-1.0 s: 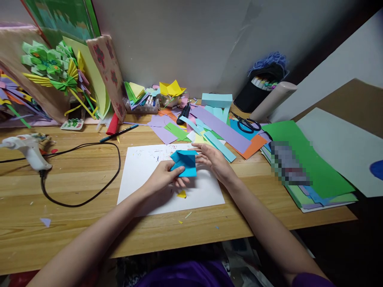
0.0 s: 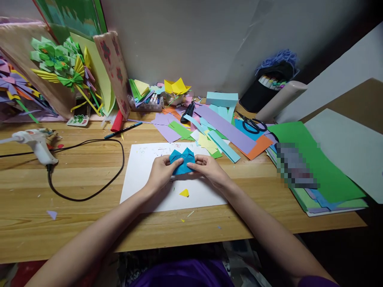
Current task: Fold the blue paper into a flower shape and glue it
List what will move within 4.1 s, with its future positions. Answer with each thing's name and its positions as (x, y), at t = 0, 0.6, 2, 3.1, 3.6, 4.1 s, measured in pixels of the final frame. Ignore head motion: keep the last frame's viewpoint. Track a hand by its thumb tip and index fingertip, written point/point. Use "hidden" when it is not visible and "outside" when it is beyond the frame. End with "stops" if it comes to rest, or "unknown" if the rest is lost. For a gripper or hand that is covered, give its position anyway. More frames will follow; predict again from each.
left hand: (184, 159)/(183, 164) (185, 161)/(181, 166) (189, 164)/(188, 166) (188, 169)/(184, 169) (185, 164)/(183, 159) (180, 158)/(182, 164)
right hand: (189, 165)/(189, 165) (187, 165)/(190, 165) (193, 154)/(201, 165) (189, 163)/(191, 164) (189, 161)/(190, 159) (189, 158)/(191, 161)

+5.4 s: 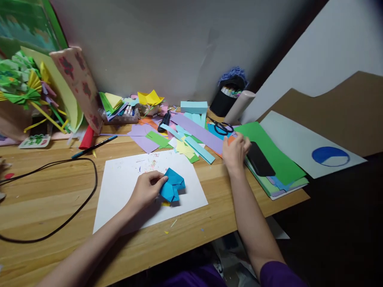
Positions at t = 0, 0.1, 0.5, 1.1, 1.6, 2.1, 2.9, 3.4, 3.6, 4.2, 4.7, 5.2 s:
folded blue paper: (172, 186) (173, 186) (171, 183) (171, 188) (167, 187) (164, 190) (165, 190) (169, 183) (167, 184) (164, 171) stops
left hand: (168, 178)/(167, 185) (170, 178)/(168, 185) (169, 175)/(167, 182) (167, 179)/(167, 186) (166, 174)/(163, 180) (165, 173)/(165, 178) (162, 178)/(163, 180) (156, 169)/(156, 168) (167, 176)/(161, 182) (165, 175)/(164, 179) stops
right hand: (226, 139)/(233, 135) (237, 142)/(250, 143) (182, 155)/(179, 158) (169, 171)/(171, 176) (168, 172)/(170, 178) (166, 177)/(169, 184) (167, 179)/(170, 182) (173, 173)/(176, 176) (169, 171)/(170, 173) (169, 170)/(174, 172) (168, 176)/(175, 179) (168, 176)/(172, 179)

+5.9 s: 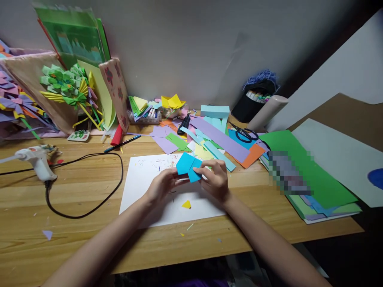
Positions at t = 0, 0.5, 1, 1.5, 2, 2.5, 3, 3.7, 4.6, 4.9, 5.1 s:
folded blue paper: (189, 167) (182, 173) (183, 168) (181, 173) (163, 155) (165, 159) (153, 168) (151, 175) stops
white hot glue gun: (38, 160) (38, 160) (38, 160) (38, 160) (38, 160) (38, 160) (38, 160) (38, 160) (38, 160) (76, 153) (105, 147)
small yellow paper scrap: (187, 205) (187, 205) (187, 205) (187, 205) (186, 204) (189, 161) stops
left hand: (180, 168)/(192, 172) (181, 175)/(176, 180) (184, 172)/(184, 170) (184, 174)/(180, 179) (164, 155)/(161, 161) (164, 161)/(167, 159) (139, 175)/(149, 168) (142, 194)/(150, 175) (48, 182)/(44, 182) (42, 190)/(48, 181) (72, 185)/(85, 176)
right hand: (199, 170)/(193, 171) (196, 166)/(190, 160) (187, 169)/(190, 170) (185, 175)/(190, 179) (199, 248)/(181, 217) (186, 168)/(183, 148) (162, 175)/(154, 175) (165, 190)/(152, 180) (45, 185)/(49, 180) unknown

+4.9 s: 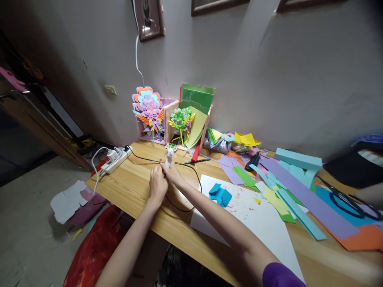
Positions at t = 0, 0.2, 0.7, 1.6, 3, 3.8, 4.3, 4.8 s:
folded blue paper: (220, 195) (220, 195) (230, 191) (218, 185) (219, 186) (214, 180) (207, 173) (208, 174)
white hot glue gun: (181, 158) (202, 162) (283, 192) (251, 199) (248, 200) (249, 197) (225, 170) (234, 168)
left hand: (165, 173)/(166, 169) (191, 179)/(194, 176) (219, 192)/(215, 188) (217, 177)/(214, 179) (214, 179)/(212, 181) (211, 172)/(208, 175) (205, 163)/(201, 168) (206, 164)/(202, 168)

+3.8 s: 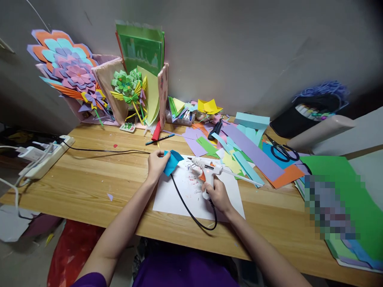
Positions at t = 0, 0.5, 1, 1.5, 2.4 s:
folded blue paper: (172, 162) (162, 156) (163, 157) (175, 165) (178, 170)
white hot glue gun: (206, 171) (186, 146) (193, 143) (188, 147) (188, 147)
left hand: (169, 153)/(167, 156) (160, 145)/(158, 150) (162, 146)/(159, 151) (176, 154)/(172, 159) (184, 161)/(180, 166)
right hand: (204, 181)/(203, 188) (185, 155)/(185, 152) (190, 146)/(191, 152) (190, 152)/(189, 156) (183, 163)/(186, 164)

